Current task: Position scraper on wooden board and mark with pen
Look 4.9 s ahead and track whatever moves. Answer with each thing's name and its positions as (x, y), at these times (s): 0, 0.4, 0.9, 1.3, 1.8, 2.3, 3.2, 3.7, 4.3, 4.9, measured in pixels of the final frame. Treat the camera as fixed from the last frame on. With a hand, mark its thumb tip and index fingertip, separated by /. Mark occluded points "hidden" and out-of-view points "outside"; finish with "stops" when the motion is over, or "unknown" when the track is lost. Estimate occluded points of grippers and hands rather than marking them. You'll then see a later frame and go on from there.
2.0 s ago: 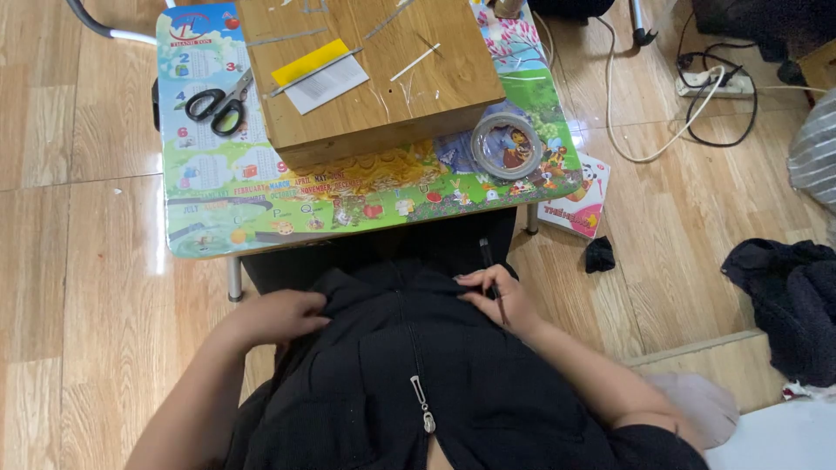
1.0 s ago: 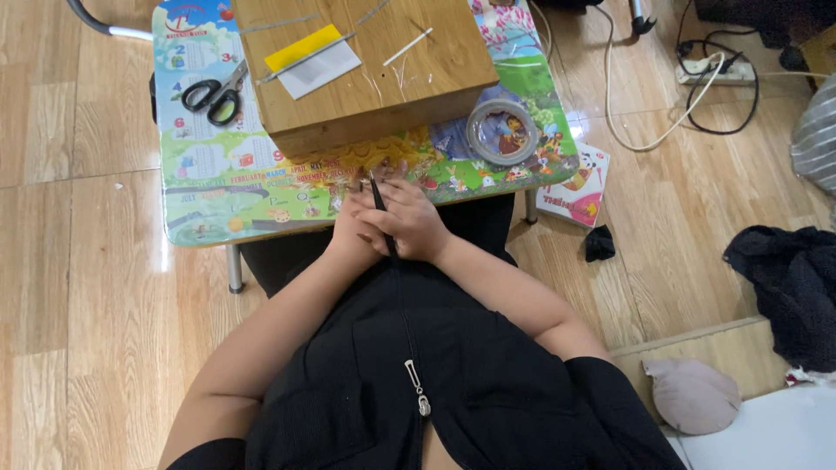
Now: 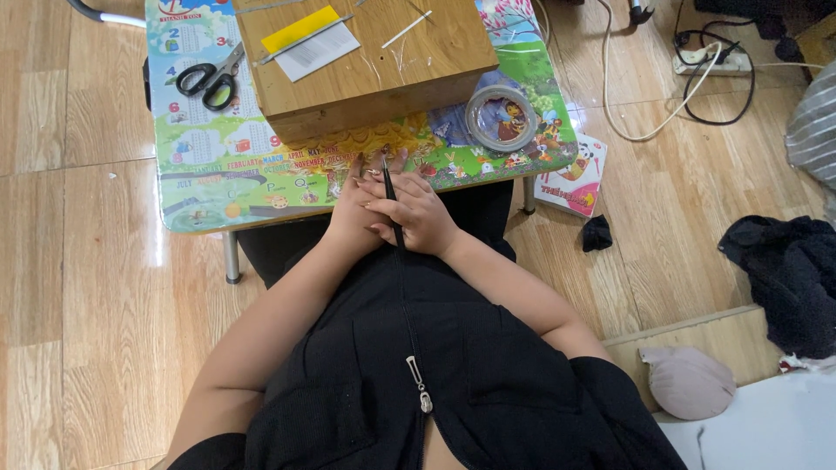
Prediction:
black pen-like tweezers: (392, 205) (392, 204) (391, 204) (391, 204) (390, 204) (392, 204) (390, 205) (389, 205) (430, 247) (408, 297)
left hand: (414, 194)/(403, 177) (411, 193)/(404, 175) (408, 194)/(403, 174) (406, 193)/(402, 172) (403, 193)/(402, 171) (400, 194)/(401, 168) (394, 196)/(399, 167) (389, 198)/(397, 166) (392, 250)/(394, 232) (366, 304)/(364, 307)
right hand: (369, 225)/(363, 205) (369, 225)/(362, 205) (366, 226)/(361, 205) (366, 226)/(361, 206) (367, 223)/(361, 205) (367, 225)/(360, 205) (367, 225)/(360, 206) (367, 227)/(360, 207) (419, 266)/(378, 223) (385, 293)/(375, 300)

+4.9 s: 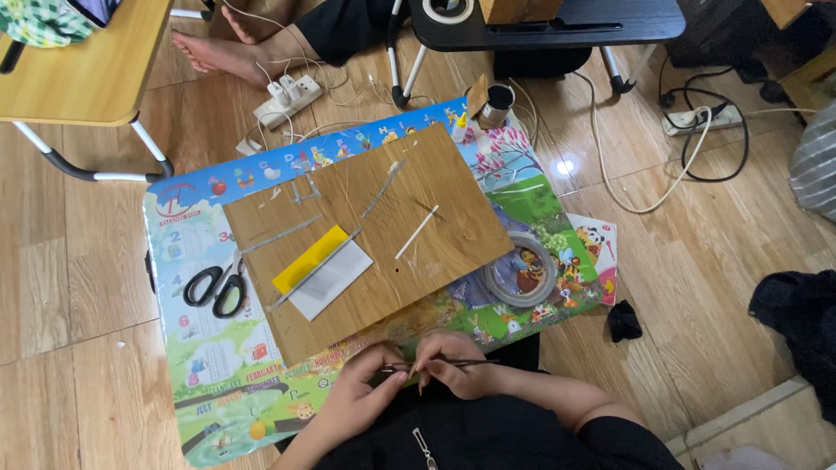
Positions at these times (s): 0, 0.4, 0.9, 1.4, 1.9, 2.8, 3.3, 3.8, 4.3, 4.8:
black pen-like tweezers: (451, 363) (458, 359) (453, 351) (456, 354) (464, 351) (525, 177) (559, 84) (512, 191) (557, 135) (580, 130)
left hand: (407, 374)/(404, 375) (390, 355)/(397, 369) (395, 361)/(393, 377) (398, 362)/(397, 372) (389, 353)/(393, 371) (386, 353)/(388, 380) (391, 348)/(393, 369) (398, 355)/(395, 372) (400, 349)/(400, 366) (371, 327)/(395, 327)
right hand: (428, 364)/(416, 369) (424, 361)/(426, 362) (419, 360)/(427, 344) (412, 362)/(416, 351) (433, 354)/(434, 346) unknown

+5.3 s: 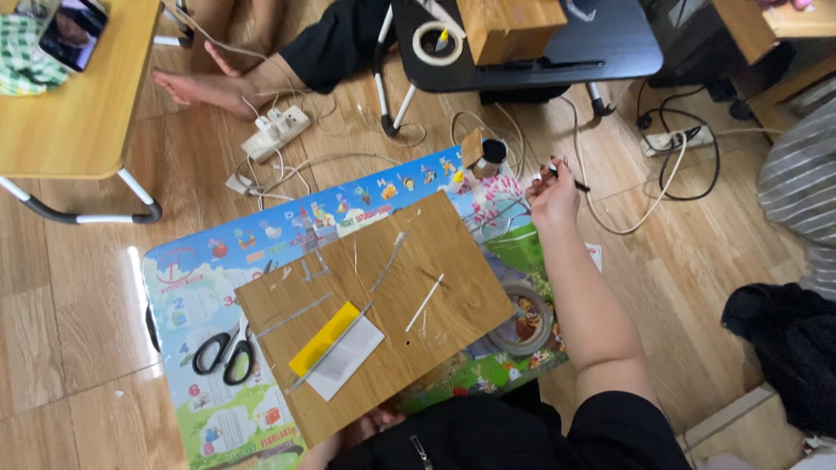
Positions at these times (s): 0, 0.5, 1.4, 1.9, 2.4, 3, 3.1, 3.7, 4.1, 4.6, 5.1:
black pen-like tweezers: (564, 179) (567, 200) (581, 187) (578, 185) stops
left hand: (346, 453)/(378, 453) (372, 438)/(395, 439) (407, 461)/(426, 451) (405, 458)/(421, 444) (403, 454)/(422, 440) (402, 452)/(421, 438) (403, 452)/(419, 437) (407, 454)/(425, 437) (407, 453)/(425, 439) (411, 457)/(429, 442) (412, 462)/(430, 447)
right hand: (563, 163)/(556, 163) (563, 184)/(554, 183) (598, 174)/(568, 169) (594, 172)/(564, 166) (594, 172)/(563, 166) (596, 172)/(562, 165) (597, 173)/(562, 165) (599, 174)/(564, 166) (600, 175)/(564, 165) (575, 166)/(562, 164) (565, 168)/(558, 164)

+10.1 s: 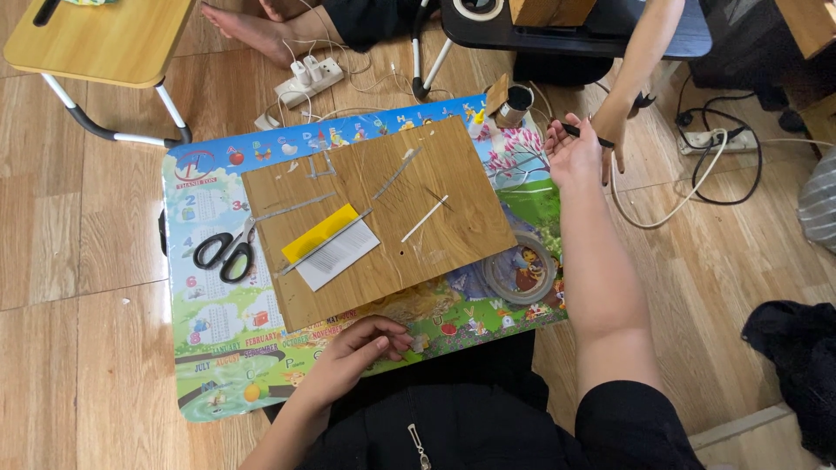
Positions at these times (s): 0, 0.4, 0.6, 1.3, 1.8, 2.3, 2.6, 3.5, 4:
black pen-like tweezers: (584, 134) (794, 127) (786, 132) (760, 147) (744, 156) (688, 176) (630, 197) (486, 201) (477, 216)
pink and white panda tissue pack: hidden (611, 190) (611, 190) (615, 184) (711, 65) (617, 15) (617, 15) hidden hidden
left hand: (385, 338)/(404, 333) (386, 315)/(402, 309) (383, 287)/(397, 279) (360, 269)/(378, 262) (367, 288)/(384, 277) (383, 380)/(403, 367) (276, 451)/(298, 455) (296, 208)/(298, 195) (305, 201)/(307, 187)
right hand: (585, 121)/(570, 118) (790, 85)/(772, 77) (731, 164)/(720, 165) (617, 220)/(634, 217) (702, 132)/(726, 137) unknown

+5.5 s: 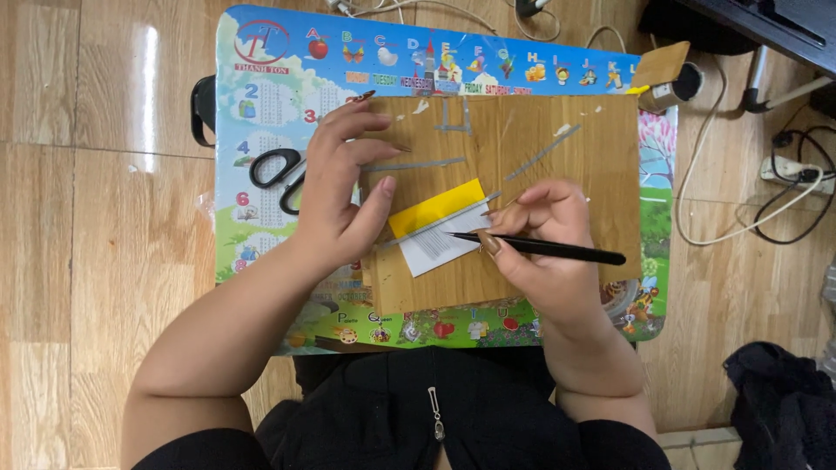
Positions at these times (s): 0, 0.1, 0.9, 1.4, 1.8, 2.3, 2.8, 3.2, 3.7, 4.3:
black pen-like tweezers: (539, 248) (537, 251) (534, 261) stops
left hand: (387, 176)/(394, 154) (387, 178)/(395, 154) (388, 180)/(398, 158) (391, 182)/(400, 157) (412, 204)/(410, 167) (426, 201)/(454, 145) (412, 216)/(444, 159) (413, 213)/(442, 157) (420, 217)/(448, 155) (436, 221)/(440, 142)
right hand: (485, 239)/(525, 197) (482, 241)/(523, 202) (483, 247)/(523, 215) (480, 248)/(517, 218) stops

